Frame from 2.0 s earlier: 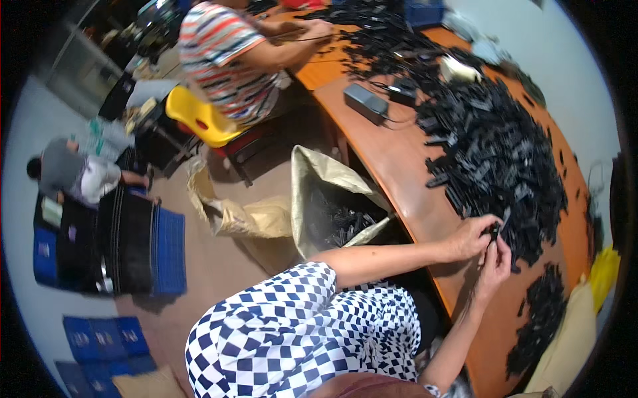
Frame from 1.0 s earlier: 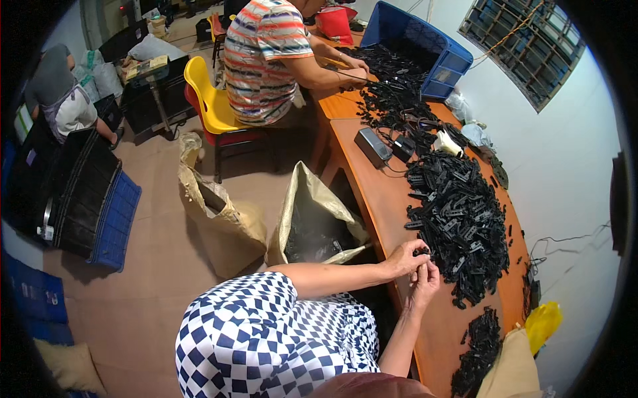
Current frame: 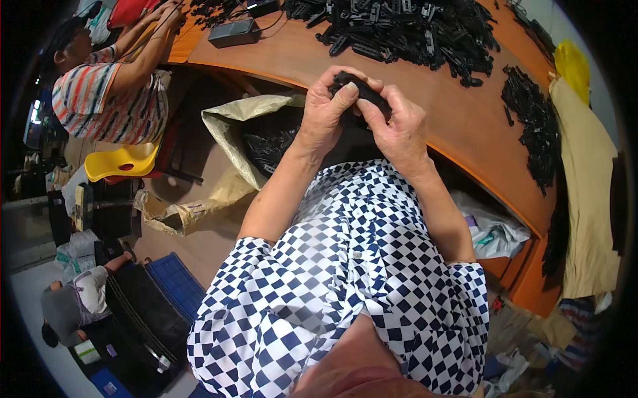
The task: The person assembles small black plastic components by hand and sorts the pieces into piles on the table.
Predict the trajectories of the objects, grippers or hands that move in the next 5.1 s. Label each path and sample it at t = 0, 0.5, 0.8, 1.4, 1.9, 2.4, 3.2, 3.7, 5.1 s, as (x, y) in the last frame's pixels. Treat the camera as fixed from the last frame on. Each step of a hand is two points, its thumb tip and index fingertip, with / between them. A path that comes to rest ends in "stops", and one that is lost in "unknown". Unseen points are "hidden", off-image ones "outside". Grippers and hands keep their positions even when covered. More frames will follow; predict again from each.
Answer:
black plastic clip housing: (362, 93) (287, 107) hidden hidden hidden hidden hidden hidden hidden
black plastic clip housing: (472, 82) (472, 82) (472, 82) (466, 85) (474, 88) (456, 82) (463, 102) (471, 110) hidden
thin black plastic lever: (508, 115) (508, 115) (508, 115) (513, 121) (506, 85) (480, 79) hidden hidden hidden
black plastic clip piece: hidden hidden hidden hidden hidden (475, 90) (475, 90) (475, 90) (450, 105)
left hand: (354, 86)/(361, 75) (297, 109)/(296, 101) (318, 92)/(319, 84) (450, 75)/(461, 79) (471, 87)/(468, 84) (463, 88)/(457, 83) (460, 94)/(464, 93) (465, 105)/(469, 101) (437, 104)/(436, 94)
right hand: (358, 104)/(368, 87) (385, 127)/(393, 111) (490, 122)/(496, 119) (500, 124)/(501, 114) (481, 101)/(488, 102) (463, 105)/(466, 102) (454, 116)/(471, 111) (457, 120)/(461, 118) (466, 124)/(464, 114)

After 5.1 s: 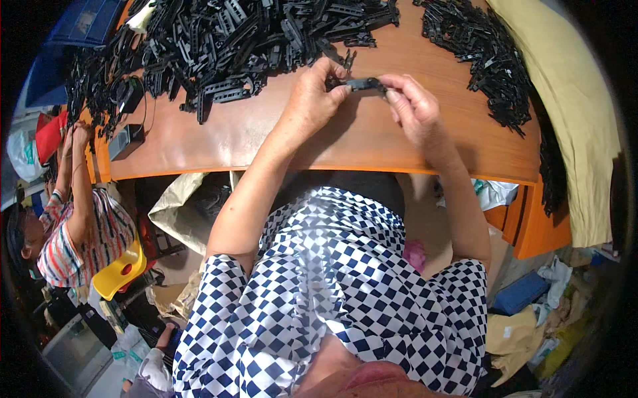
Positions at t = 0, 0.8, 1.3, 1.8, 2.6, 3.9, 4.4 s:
black plastic clip piece: (359, 86) (320, 94) (316, 91) (318, 95) (199, 206) hidden hidden
thin black plastic lever: (349, 60) (349, 60) (349, 60) (349, 60) (348, 69) (246, 119) (251, 129)
black plastic clip housing: hidden hidden hidden hidden hidden (233, 112) (250, 117)
left hand: (348, 87)/(342, 78) (321, 87)/(313, 76) (331, 91)/(328, 81) (329, 93)/(331, 82) (207, 201)/(205, 190) (235, 117)/(229, 101) (256, 123)/(253, 110)
right hand: (390, 96)/(384, 84) (336, 106)/(332, 96) (335, 101)/(330, 96) (330, 114)/(334, 101) (366, 72)/(354, 61) (266, 118)/(261, 110) (261, 122)/(257, 115)

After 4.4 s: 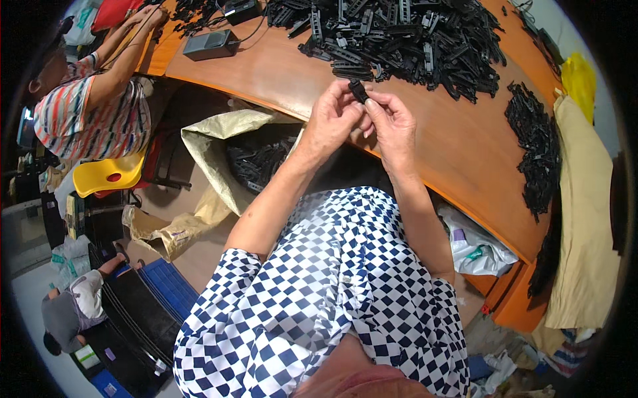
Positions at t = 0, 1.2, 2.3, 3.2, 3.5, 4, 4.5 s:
black plastic clip housing: (358, 92) (339, 109) (52, 196) (122, 127) (203, 124) (285, 131) (267, 125)
left hand: (363, 100)/(363, 88) (336, 111)/(346, 103) (51, 190)/(45, 188) (130, 112)/(124, 106) (180, 102)/(182, 94) (284, 125)/(281, 123) (270, 128)/(272, 117)
right hand: (367, 102)/(363, 95) (346, 119)/(347, 108) (374, 97)/(373, 98) (373, 100)/(373, 101) (372, 100)/(372, 100) (374, 101)/(373, 102) (421, 112)/(419, 114)

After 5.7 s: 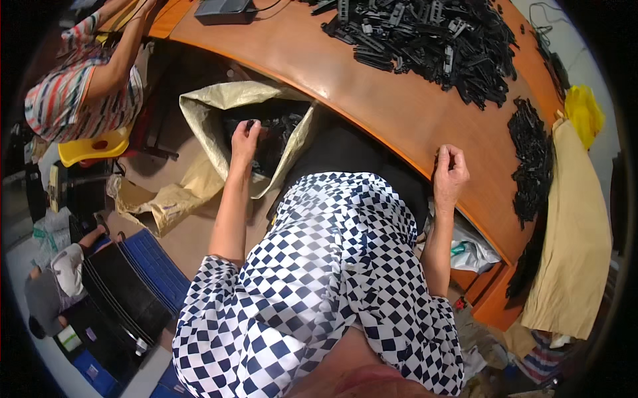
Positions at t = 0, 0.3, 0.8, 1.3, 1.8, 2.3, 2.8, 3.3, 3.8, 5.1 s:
black plastic clip housing: hidden hidden hidden (355, 73) (401, 91) (419, 88) (413, 85) (406, 81) (367, 28) (381, 135)
thin black plastic lever: hidden hidden hidden hidden (484, 135) (438, 110) (421, 97) hidden hidden hidden
left hand: (257, 121)/(257, 121) (309, 111)/(315, 104) (347, 62)/(359, 45) (349, 80)/(354, 66) (403, 106)/(407, 75) (420, 109)/(417, 70) (417, 109)/(411, 69) (401, 105)/(400, 79) (377, 27)/(379, 23) (381, 134)/(389, 127)
right hand: (444, 147)/(444, 149) (442, 158)/(443, 159) (517, 161)/(523, 158) (513, 155)/(517, 136) (488, 145)/(493, 144) (431, 108)/(439, 98) (413, 114)/(422, 97) (412, 101)/(418, 85) (395, 45)/(387, 30) (372, 152)/(385, 139)

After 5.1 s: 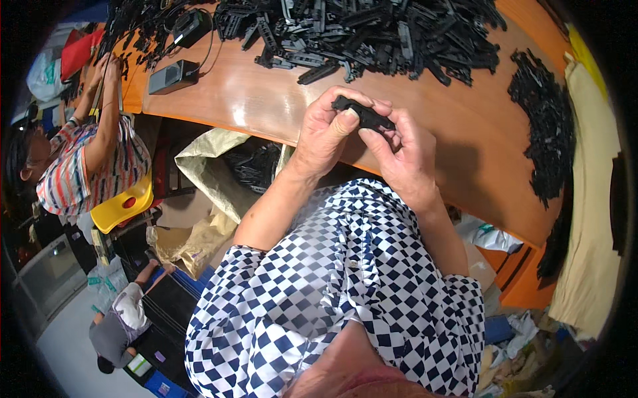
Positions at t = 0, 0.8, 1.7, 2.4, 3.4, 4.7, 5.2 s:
black plastic clip housing: (363, 113) (372, 138) hidden hidden hidden hidden hidden
black plastic clip housing: hidden hidden (434, 46) (432, 52) (438, 74) (457, 93) (450, 98)
thin black plastic lever: hidden hidden (508, 78) (442, 70) hidden hidden hidden
left hand: (354, 114)/(367, 103) (381, 118)/(385, 118) (421, 38)/(429, 32) (436, 67)/(428, 43) (444, 76)/(447, 65) (454, 80)/(465, 84) (444, 89)/(454, 86)
right hand: (361, 132)/(373, 114) (508, 103)/(511, 94) (512, 91)/(514, 84) (451, 72)/(442, 57) (434, 88)/(432, 76) (445, 106)/(460, 100) (436, 109)/(452, 106)

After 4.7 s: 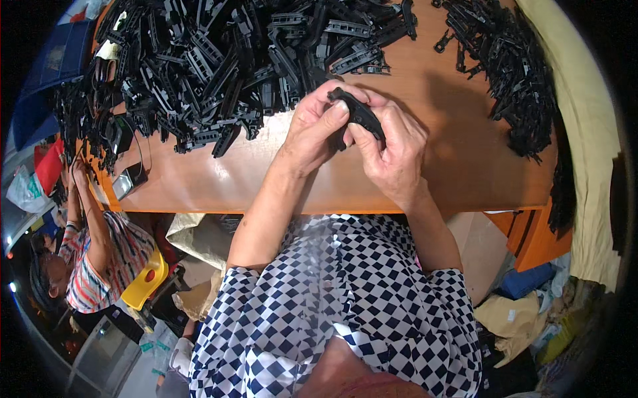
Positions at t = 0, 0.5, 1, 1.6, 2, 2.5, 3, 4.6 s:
black plastic clip housing: (358, 112) (347, 126) (320, 149) (303, 181) (309, 185) (312, 175) hidden hidden
left hand: (344, 105)/(362, 99) (329, 131)/(350, 109) (311, 153)/(323, 133) (294, 197)/(308, 165) (295, 199)/(310, 168) (290, 185)/(314, 151) (206, 198)/(198, 188) (326, 114)/(326, 73)
right hand: (351, 129)/(366, 116) (339, 142)/(355, 132) (316, 167)/(332, 147) (309, 192)/(315, 173) (316, 193)/(320, 188) (317, 185)/(319, 173) (452, 51)/(451, 38) (342, 120)/(339, 120)

